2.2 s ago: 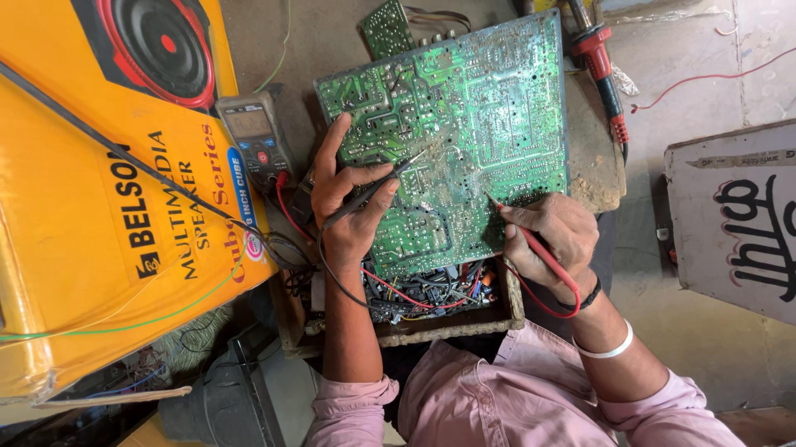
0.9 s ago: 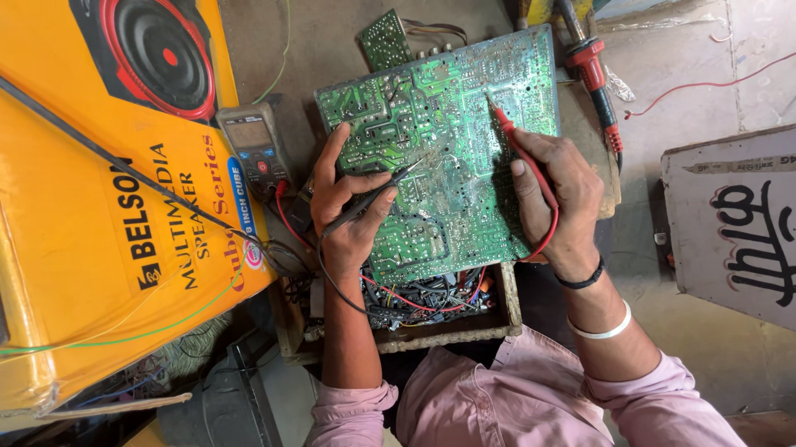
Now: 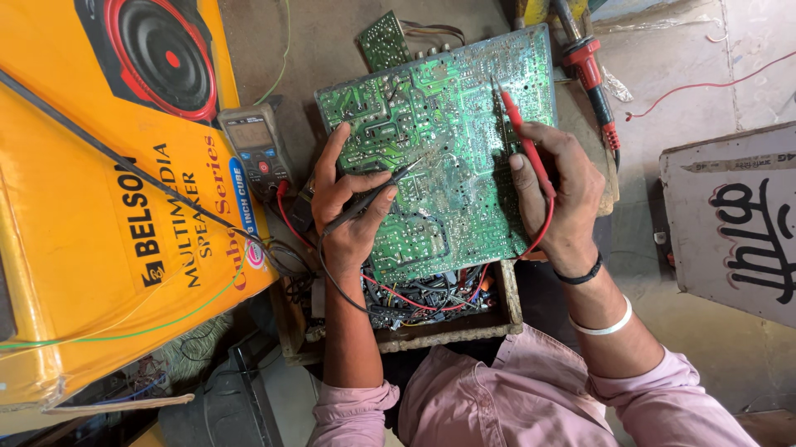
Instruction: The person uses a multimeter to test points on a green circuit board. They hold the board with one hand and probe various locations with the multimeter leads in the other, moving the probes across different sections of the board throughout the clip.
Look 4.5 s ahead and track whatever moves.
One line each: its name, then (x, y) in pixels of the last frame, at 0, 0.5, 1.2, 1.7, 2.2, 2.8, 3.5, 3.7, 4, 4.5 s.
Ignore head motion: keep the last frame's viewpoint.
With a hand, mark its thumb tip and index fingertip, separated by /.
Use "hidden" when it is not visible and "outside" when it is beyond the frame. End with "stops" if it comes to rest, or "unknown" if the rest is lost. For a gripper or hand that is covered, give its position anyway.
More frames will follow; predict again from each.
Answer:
red multimeter probe: (527, 144) (517, 149) (513, 148) (519, 154) (532, 155) (533, 160) (547, 163) (564, 161) (578, 175) (579, 193)
right hand: (516, 153)/(527, 131) (511, 160)/(511, 130) (508, 161)/(510, 130) (511, 160)/(514, 131) (522, 166)/(526, 133) (525, 168)/(531, 132) (539, 162)/(542, 147) (552, 153)/(561, 144) (564, 156)/(568, 162) (571, 179)/(551, 171)

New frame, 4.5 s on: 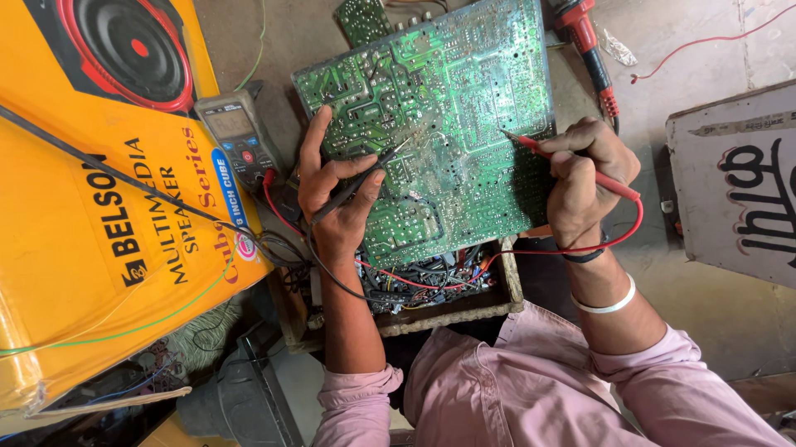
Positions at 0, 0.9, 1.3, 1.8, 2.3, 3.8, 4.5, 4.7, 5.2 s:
red multimeter probe: (582, 170) (578, 174) (525, 195) (508, 182) (508, 190) (499, 180) (501, 181) stops
black multimeter probe: (354, 184) (351, 186) (351, 187) (350, 186) (352, 186) (344, 200) (330, 201) (324, 205) (316, 201)
left hand: (383, 174)/(371, 162) (379, 175)/(369, 164) (377, 174)/(370, 166) (380, 173)/(371, 164) (381, 177)/(372, 167) (382, 187)/(374, 179) (362, 181)/(356, 180) (356, 181)/(352, 183) (350, 179)/(348, 179)
right hand: (573, 157)/(552, 148) (565, 160)/(545, 157) (502, 177)/(500, 175) (487, 171)/(485, 162) (488, 176)/(484, 167) (480, 173)/(475, 159) (481, 171)/(478, 159) (483, 170)/(481, 159) (486, 170)/(485, 160)

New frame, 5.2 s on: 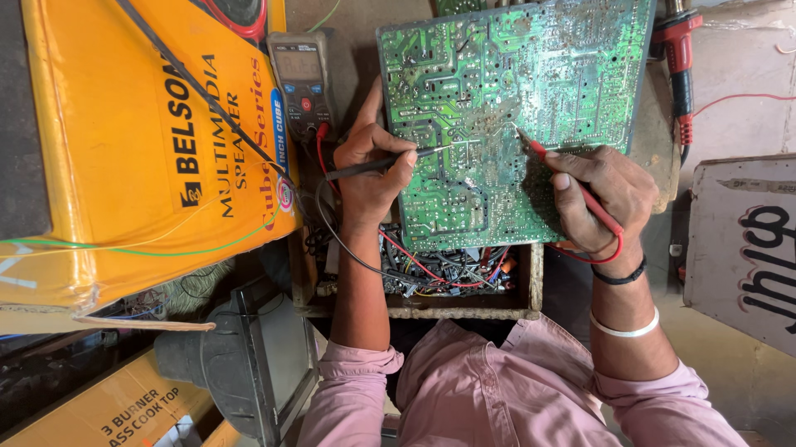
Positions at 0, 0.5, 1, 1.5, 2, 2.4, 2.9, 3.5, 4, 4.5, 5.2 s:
red multimeter probe: (577, 187) (577, 186) (582, 189) (580, 187) (582, 187) (591, 201) (574, 208) (574, 202) (587, 192) (626, 173) (600, 221)
black multimeter probe: (372, 165) (374, 162) (377, 165) (375, 165) (374, 165) (376, 165) (375, 164) (378, 161) (385, 157) (386, 156) (373, 175)
right hand: (560, 170)/(559, 160) (560, 170)/(560, 160) (560, 175)/(560, 161) (560, 172)/(560, 160) (561, 171)/(562, 159) (569, 183)/(564, 171) (550, 195)/(543, 186) (554, 193)/(543, 186) (558, 178)/(552, 174) (626, 159)/(597, 159) (568, 189)/(568, 174)

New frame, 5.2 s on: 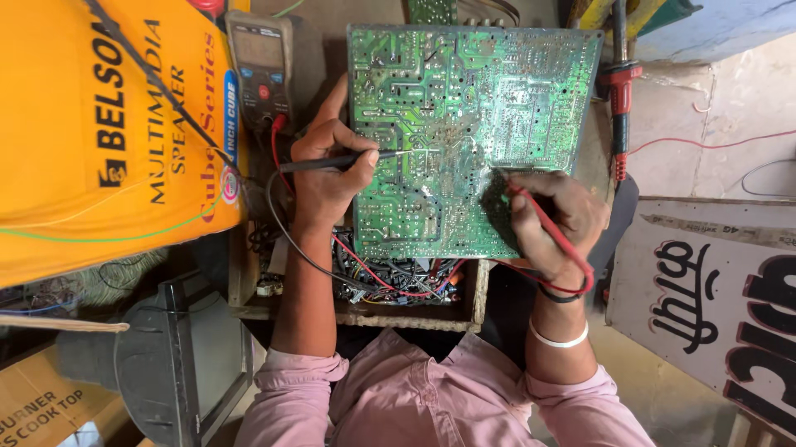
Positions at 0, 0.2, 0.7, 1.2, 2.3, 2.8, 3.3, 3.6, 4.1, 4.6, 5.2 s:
right hand: (523, 194)/(523, 180) (521, 193)/(514, 184) (518, 188)/(510, 180) (517, 187)/(512, 181) (508, 202)/(506, 194) (506, 198)/(506, 191) (507, 199)/(506, 190) (507, 199)/(507, 192) stops

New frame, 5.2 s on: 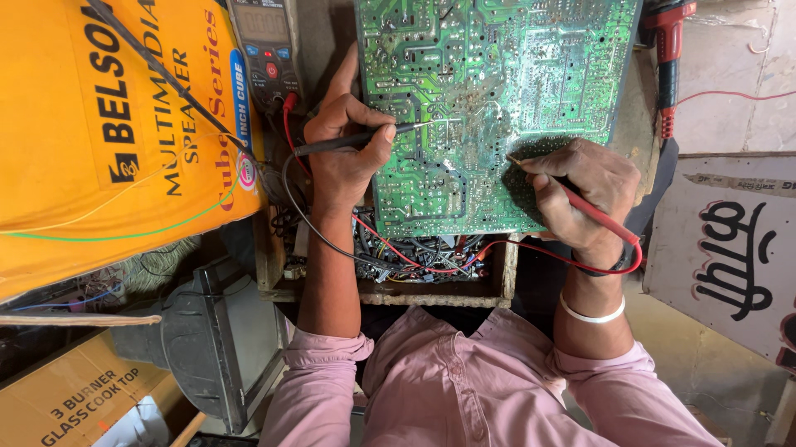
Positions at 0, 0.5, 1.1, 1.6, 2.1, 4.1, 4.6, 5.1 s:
red multimeter probe: (578, 202) (574, 202) (576, 204) (524, 296) (452, 272) (413, 245) stops
right hand: (538, 173)/(534, 167) (534, 173)/(534, 172) (535, 173)/(532, 167) (481, 273)/(493, 259) (462, 258)/(462, 241) (478, 273)/(467, 264) (475, 248)/(467, 234) (459, 256)/(455, 242)

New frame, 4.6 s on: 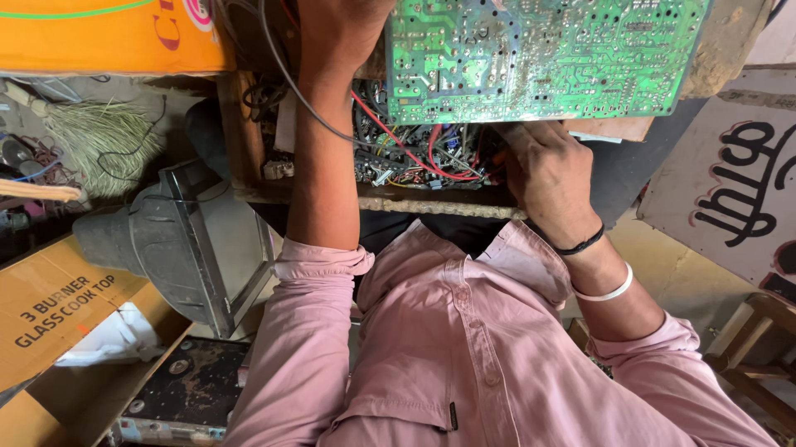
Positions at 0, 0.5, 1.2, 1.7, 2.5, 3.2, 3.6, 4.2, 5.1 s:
small blue-tipped tool: hidden hidden (570, 156) outside outside outside (732, 9) (743, 4) outside
right hand: (507, 149)/(500, 131) (487, 158)/(485, 140) (563, 164)/(569, 152) outside outside outside (740, 22)/(750, 6) (750, 12)/(760, 4) (747, 2)/outside

